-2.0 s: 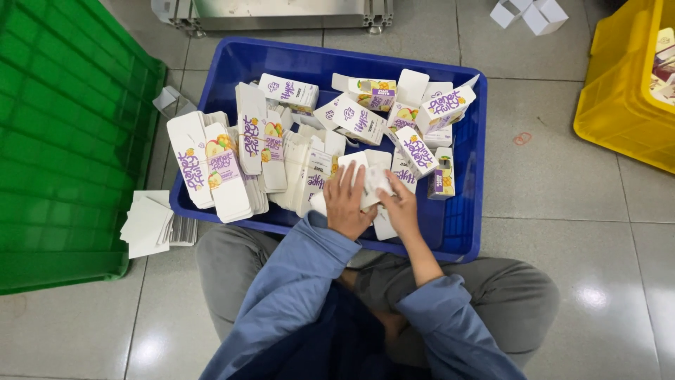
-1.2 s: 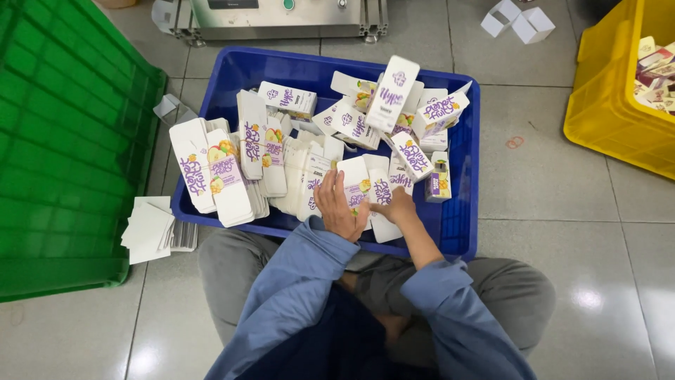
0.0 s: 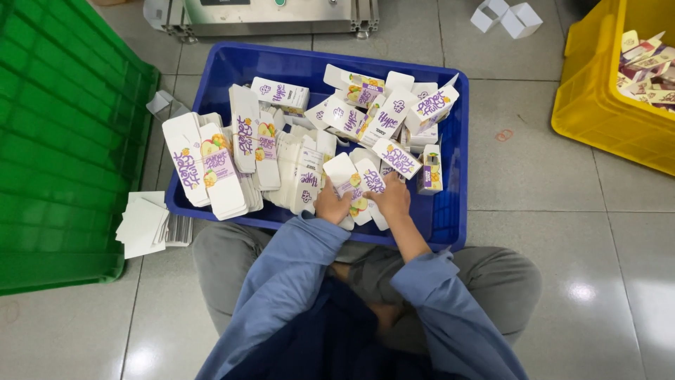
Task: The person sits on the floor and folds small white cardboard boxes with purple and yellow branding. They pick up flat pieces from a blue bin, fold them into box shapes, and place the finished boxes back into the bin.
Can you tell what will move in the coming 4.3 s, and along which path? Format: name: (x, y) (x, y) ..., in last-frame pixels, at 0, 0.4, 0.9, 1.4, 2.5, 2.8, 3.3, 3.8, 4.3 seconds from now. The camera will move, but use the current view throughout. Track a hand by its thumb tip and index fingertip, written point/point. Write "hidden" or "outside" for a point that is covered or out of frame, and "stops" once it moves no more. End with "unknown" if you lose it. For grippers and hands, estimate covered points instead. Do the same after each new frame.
white and purple Hype juice box: (359, 185) (359, 182) (355, 195) (365, 185) (371, 232) (367, 235) (357, 218) stops
left hand: (350, 194)/(327, 178) (383, 211)/(341, 167) (366, 203)/(356, 203) (360, 198)/(328, 162) (369, 221)/(362, 200) (362, 211)/(344, 178) (372, 234)/(345, 177) stops
right hand: (366, 195)/(385, 184) (372, 189)/(358, 200) (374, 203)/(378, 175) (375, 187)/(383, 174) (384, 200)/(389, 202) (382, 199)/(403, 175) (381, 192)/(378, 190) (376, 188)/(373, 177) (375, 190)/(368, 178)

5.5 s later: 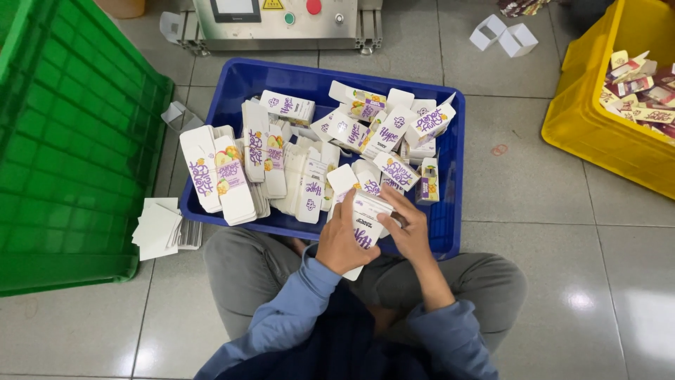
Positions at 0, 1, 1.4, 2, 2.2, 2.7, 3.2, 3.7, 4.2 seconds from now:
white and purple Hype juice box: (366, 226) (358, 136) stops
white and purple Hype juice box: (352, 178) (365, 195) (363, 198) (357, 207) (355, 207) (353, 199) (360, 204) (370, 213) (374, 229)
left hand: (373, 246)/(353, 187) (329, 205)/(331, 199) (359, 197)/(341, 189) (346, 217)/(360, 206) (348, 218)/(358, 197) (360, 199)/(351, 195) (371, 211)/(353, 187) (372, 215)/(348, 173) (377, 225)/(366, 201)
right hand: (377, 215)/(381, 191) (372, 205)/(396, 186) (372, 208)/(393, 195) (370, 217)/(364, 220) (369, 213)/(377, 216) (377, 208)/(380, 189) (367, 227)/(375, 191) (387, 201)/(391, 174) (387, 204)/(385, 208)

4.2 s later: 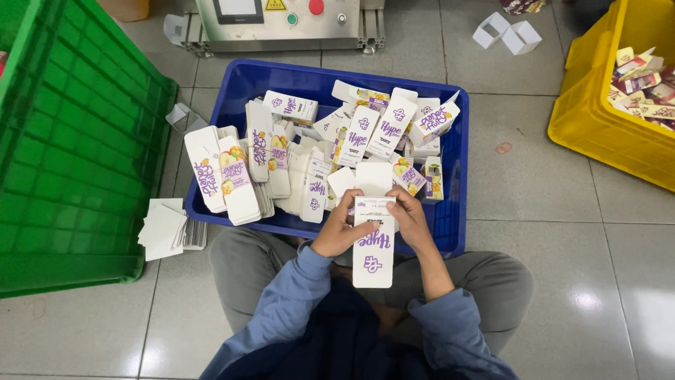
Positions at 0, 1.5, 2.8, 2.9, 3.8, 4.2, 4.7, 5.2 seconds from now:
white and purple Hype juice box: (373, 227) (367, 215) (372, 217) (372, 217) (367, 217) (371, 223) (375, 228) (376, 230)
left hand: (377, 224)/(366, 200) (372, 239)/(357, 186) (372, 243)/(364, 190) (373, 243)/(365, 190) (378, 238)/(355, 187) (389, 227)/(366, 200) (395, 236)/(379, 206) (394, 240)/(378, 206)
right hand: (387, 202)/(385, 207) (383, 198)/(381, 184) (377, 208)/(374, 186) (376, 207)/(371, 190) (375, 214)/(383, 191) (365, 212)/(371, 194) (369, 216)/(375, 203) (373, 220)/(377, 208)

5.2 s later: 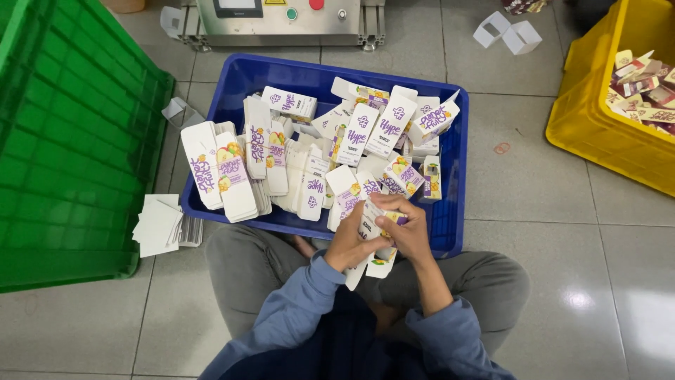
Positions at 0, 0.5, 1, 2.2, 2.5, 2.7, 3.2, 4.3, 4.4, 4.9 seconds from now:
white and purple Hype juice box: (374, 230) (326, 147) (308, 95) stops
white and purple Hype juice box: (352, 188) (352, 188) (356, 191) (348, 189) (348, 189) (341, 194) (343, 199) (372, 236) (371, 235) (365, 229)
left hand: (392, 240)/(377, 206) (327, 124)/(307, 136) (337, 176)/(326, 163) (354, 191)/(331, 175) (373, 205)/(334, 173) (366, 207)/(348, 172) (363, 199)/(349, 188) (374, 229)/(371, 203) (373, 227)/(371, 203) (367, 213)/(357, 180)
right hand: (372, 220)/(376, 208) (382, 213)/(390, 193) (360, 208)/(383, 189) (366, 200)/(380, 193) (362, 201)/(367, 192) (349, 229)/(352, 201) (376, 206)/(384, 188) (397, 208)/(392, 209) (395, 211)/(391, 210) (390, 205)/(394, 196)

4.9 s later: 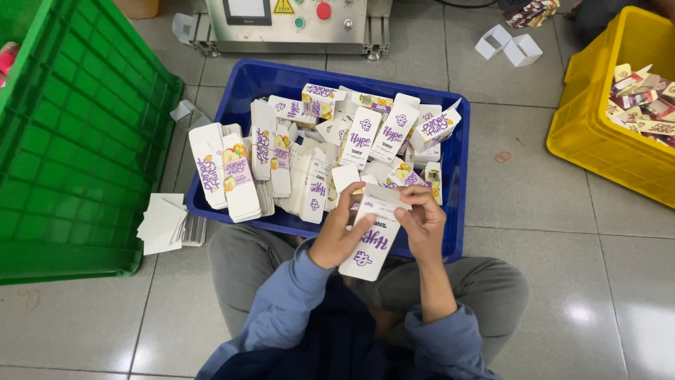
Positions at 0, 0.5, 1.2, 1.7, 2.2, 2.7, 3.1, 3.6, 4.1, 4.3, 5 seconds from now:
white and purple Hype juice box: (374, 229) (372, 231) (373, 228) (370, 225) (379, 228) (371, 225) (339, 189) (302, 112) stops
white and purple Hype juice box: (347, 182) (347, 182) (347, 182) (347, 182) (347, 182) (347, 182) (347, 182) (359, 195) (366, 183) (360, 184) (353, 196)
left hand: (373, 216)/(363, 183) (389, 248)/(360, 183) (383, 248)/(358, 184) (379, 247)/(349, 180) (383, 254)/(357, 183) (386, 242)/(350, 174) (350, 173)/(327, 167) (315, 140)/(289, 140) (343, 192)/(331, 177) (374, 205)/(338, 176) (366, 210)/(355, 200)
right hand: (395, 209)/(399, 200) (387, 209)/(391, 204) (388, 207)/(385, 194) (379, 217)/(377, 195) (373, 223)/(375, 199) (386, 211)/(389, 196) (376, 213)/(391, 193) (363, 215)/(385, 198) (383, 196)/(387, 192) (371, 201)/(376, 199) (371, 215)/(382, 195)

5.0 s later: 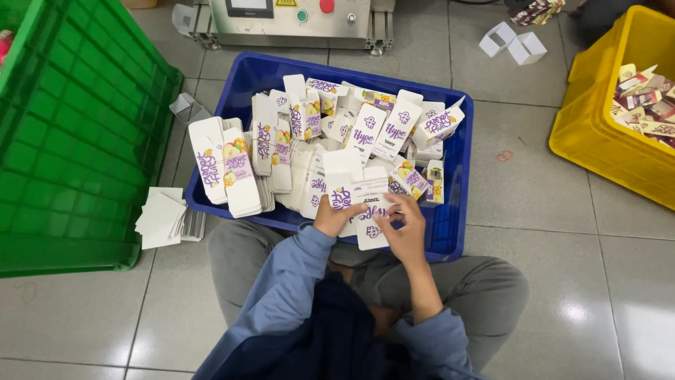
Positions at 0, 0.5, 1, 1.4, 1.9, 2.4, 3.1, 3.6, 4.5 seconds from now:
white and purple Hype juice box: (358, 197) (365, 200) (378, 214) (395, 225) (399, 231) (388, 237) (388, 233) (386, 229) (396, 215)
left hand: (368, 209)/(356, 200) (371, 207)/(350, 181) (377, 221)/(355, 176) (384, 237)/(370, 206) (381, 229)/(365, 192) (377, 233)/(358, 182) (377, 229)/(359, 182) (374, 222)/(363, 183) (391, 237)/(365, 179)
right hand: (373, 215)/(385, 196) (376, 214)/(384, 205) (387, 207)/(395, 182) (389, 207)/(392, 209) (390, 208)/(398, 201) (393, 206)/(389, 196) (392, 202)/(383, 191) (378, 211)/(376, 189) (391, 196)/(399, 190)

